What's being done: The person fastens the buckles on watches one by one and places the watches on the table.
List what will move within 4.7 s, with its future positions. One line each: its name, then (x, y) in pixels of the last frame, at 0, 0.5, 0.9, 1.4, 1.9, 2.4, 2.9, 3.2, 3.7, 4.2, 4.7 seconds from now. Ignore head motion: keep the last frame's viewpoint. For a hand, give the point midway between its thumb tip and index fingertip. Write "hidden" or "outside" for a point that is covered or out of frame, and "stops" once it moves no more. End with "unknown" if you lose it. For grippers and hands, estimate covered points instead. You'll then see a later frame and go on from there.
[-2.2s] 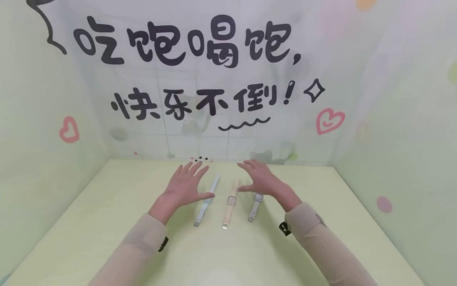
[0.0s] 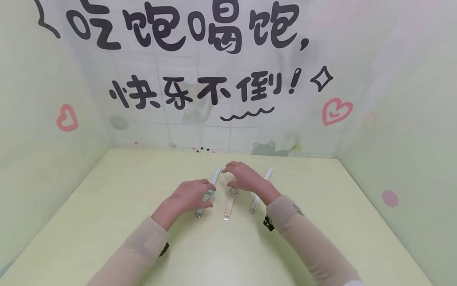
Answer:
light blue watch: (210, 191) (210, 191) (210, 191) (209, 191) (209, 190) (209, 190) (209, 190) (209, 190) (206, 187) (209, 181) (211, 177)
left hand: (206, 200) (205, 199) (206, 200) (202, 197) (197, 197) (198, 202) (197, 204) (197, 203) (195, 198) (197, 195) (198, 190)
right hand: (218, 179) (215, 179) (212, 181) (209, 182) (206, 177) (210, 175) (213, 172) (210, 173) (209, 167) (211, 162) (213, 158)

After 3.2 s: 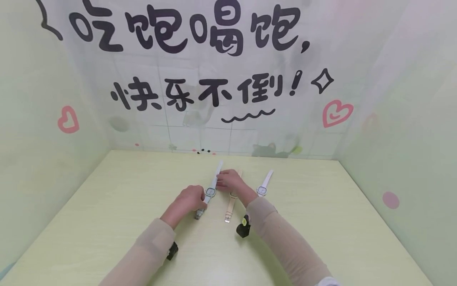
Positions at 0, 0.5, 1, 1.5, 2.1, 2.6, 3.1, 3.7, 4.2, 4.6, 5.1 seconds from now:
light blue watch: (211, 191) (207, 188) (210, 183) (212, 179) (214, 176) (214, 176) (217, 177) (221, 181) (224, 182) stops
left hand: (198, 205) (196, 200) (198, 196) (199, 191) (207, 189) (208, 183) (207, 180) (204, 175) (201, 172) (200, 166) (200, 161)
right hand: (211, 175) (210, 169) (212, 163) (215, 160) (216, 157) (216, 159) (217, 161) (219, 165) (224, 165) (226, 164) (224, 167)

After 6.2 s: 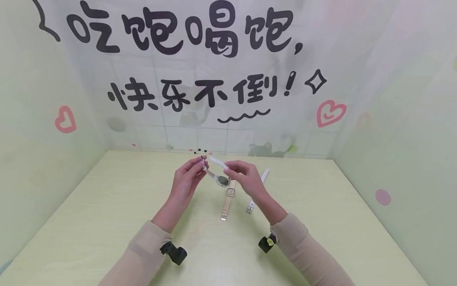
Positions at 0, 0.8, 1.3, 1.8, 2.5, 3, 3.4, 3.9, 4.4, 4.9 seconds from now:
left hand: (197, 161) (199, 164) (205, 167) (207, 168) (209, 166) (211, 168) (212, 169) (214, 169) (219, 171) (220, 168)

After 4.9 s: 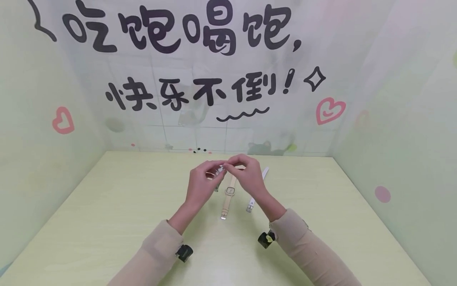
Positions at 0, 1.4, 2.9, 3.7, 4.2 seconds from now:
left hand: (219, 167) (215, 174) (213, 175) (214, 174) (217, 176)
right hand: (219, 164) (220, 169) (222, 170) (216, 174) (217, 174)

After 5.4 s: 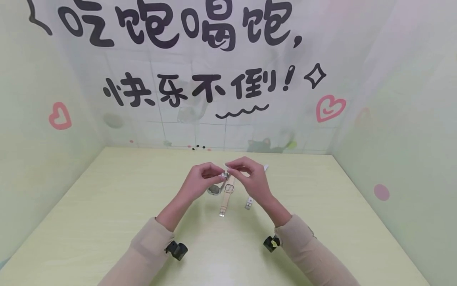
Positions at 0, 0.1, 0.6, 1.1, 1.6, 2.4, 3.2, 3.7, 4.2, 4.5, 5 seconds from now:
left hand: (219, 175) (218, 175) (216, 175) (215, 175) (216, 175) (216, 178) (214, 175) (212, 178) stops
right hand: (221, 167) (222, 168) (222, 171) (222, 174) (221, 176) (220, 179) (219, 177) (217, 179) (212, 182) stops

